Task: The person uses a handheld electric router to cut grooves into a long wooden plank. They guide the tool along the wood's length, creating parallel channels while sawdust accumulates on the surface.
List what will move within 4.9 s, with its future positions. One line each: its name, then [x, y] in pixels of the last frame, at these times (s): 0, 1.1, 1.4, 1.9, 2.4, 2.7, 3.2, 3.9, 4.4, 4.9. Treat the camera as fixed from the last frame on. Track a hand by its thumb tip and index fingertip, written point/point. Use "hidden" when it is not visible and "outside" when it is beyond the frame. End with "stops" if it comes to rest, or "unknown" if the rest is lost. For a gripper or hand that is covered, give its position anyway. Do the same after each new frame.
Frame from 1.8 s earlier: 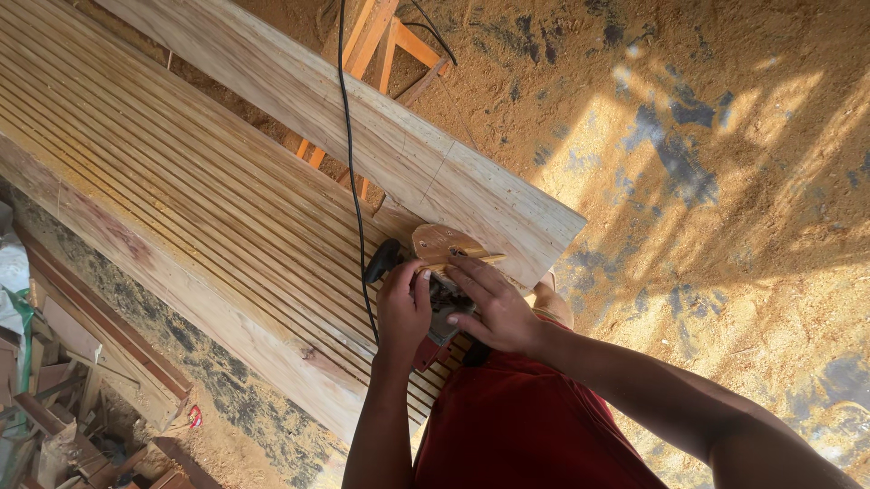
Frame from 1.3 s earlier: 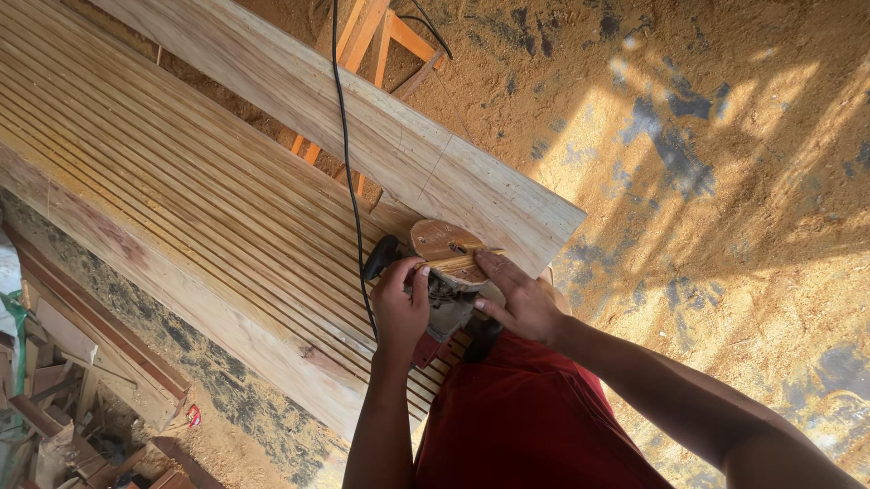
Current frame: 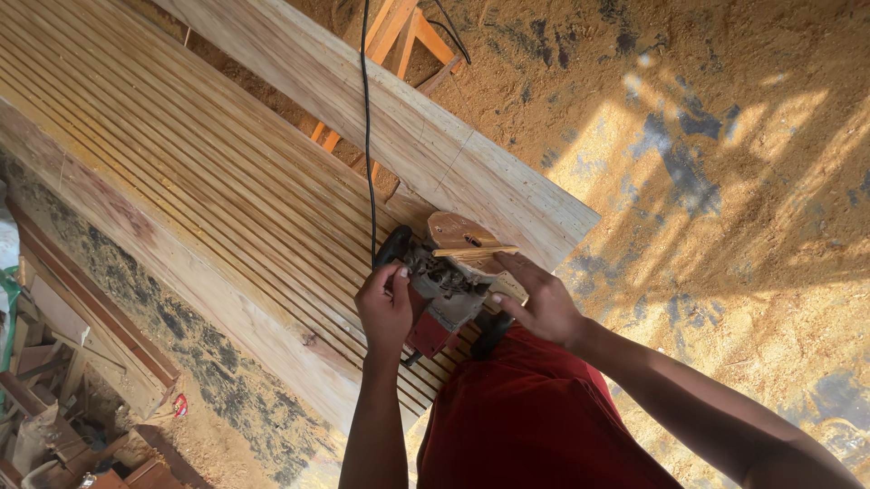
red electric router: [443, 293] [428, 295] [427, 294] [448, 294] [529, 245] [484, 252] [388, 450] [437, 468] [421, 486] [417, 486]
left hand: [404, 271]/[406, 270] [390, 258]/[390, 238] [395, 262]/[392, 232] [417, 241]/[445, 234] [433, 233]/[460, 245] [387, 298]/[367, 289] outside outside outside outside
right hand: [494, 297]/[500, 253] [470, 340]/[462, 330] [462, 342]/[456, 337] [456, 343]/[439, 330] [610, 238]/[601, 215] [563, 231]/[551, 183] [450, 383]/[428, 358] [513, 409]/[506, 395] [470, 444]/[464, 432] [472, 448]/[472, 427]

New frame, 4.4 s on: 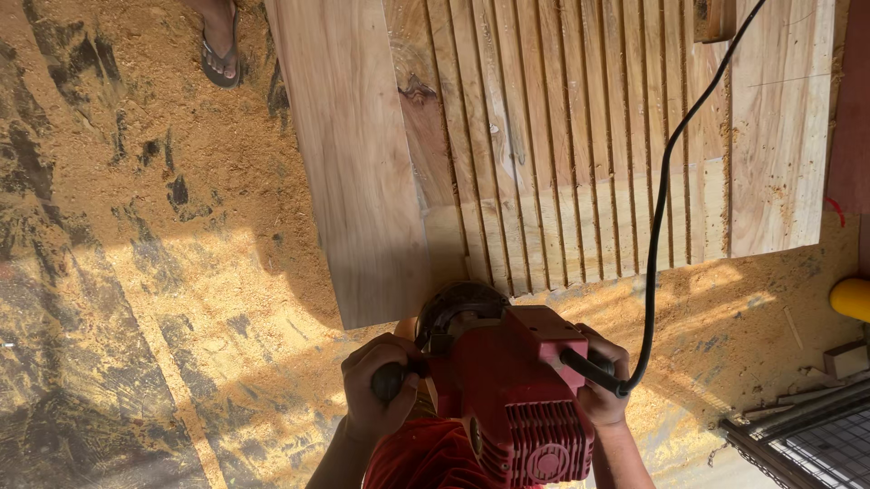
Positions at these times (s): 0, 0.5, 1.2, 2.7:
red electric router: [503, 380] [492, 377] [487, 369] hidden
left hand: [412, 372]/[405, 361] [404, 359]/[398, 350] [403, 353]/[395, 343] unknown

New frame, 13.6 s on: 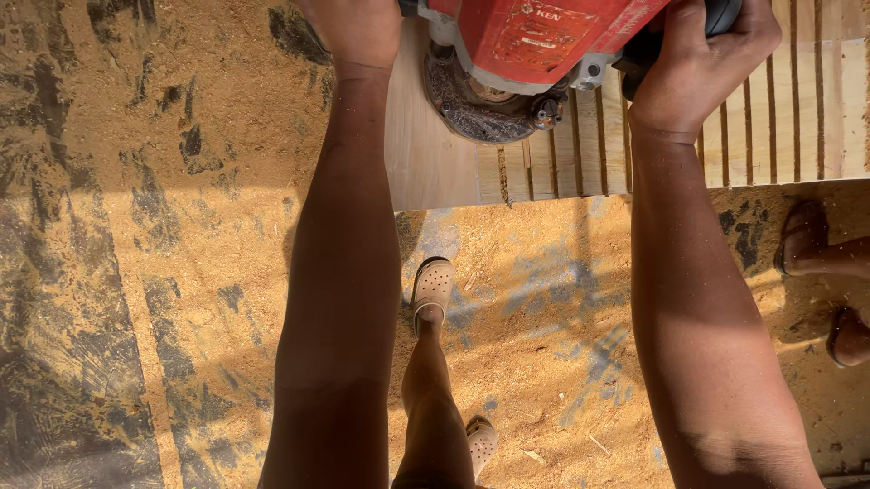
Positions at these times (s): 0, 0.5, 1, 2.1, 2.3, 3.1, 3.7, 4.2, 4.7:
red electric router: [523, 48] outside outside outside outside outside outside outside outside
right hand: outside/[694, 21] outside outside outside outside outside outside outside outside

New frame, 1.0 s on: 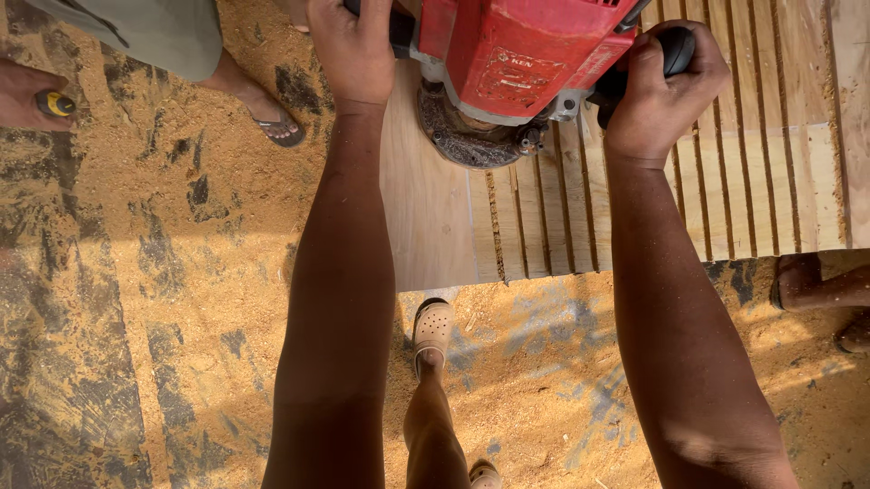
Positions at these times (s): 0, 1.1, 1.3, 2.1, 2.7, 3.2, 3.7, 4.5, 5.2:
red electric router: [514, 65] outside outside outside outside outside outside outside outside
right hand: [646, 44]/[646, 47] outside outside outside outside outside outside outside outside

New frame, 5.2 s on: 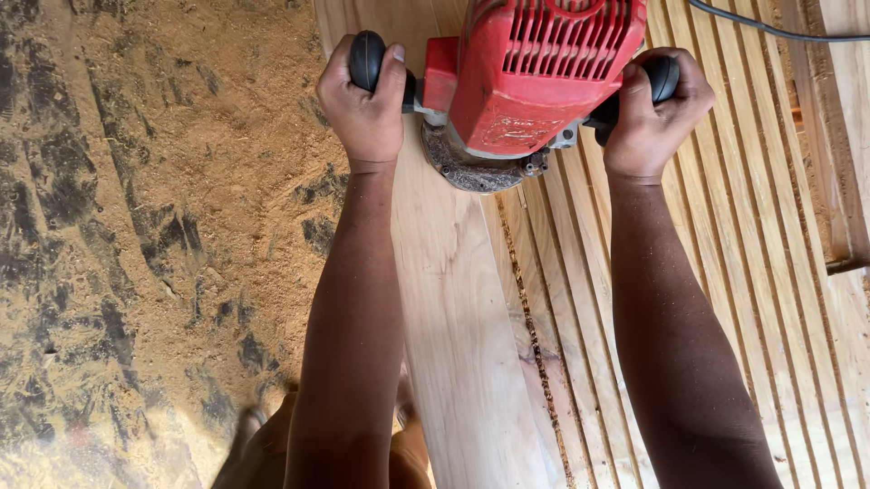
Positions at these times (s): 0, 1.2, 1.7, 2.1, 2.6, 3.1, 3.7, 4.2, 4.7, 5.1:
red electric router: [525, 90] outside outside outside outside outside outside outside outside outside
left hand: [394, 48]/[384, 67] outside outside outside outside outside outside outside outside outside
right hand: [633, 70]/[641, 67] outside outside outside outside outside outside outside outside outside

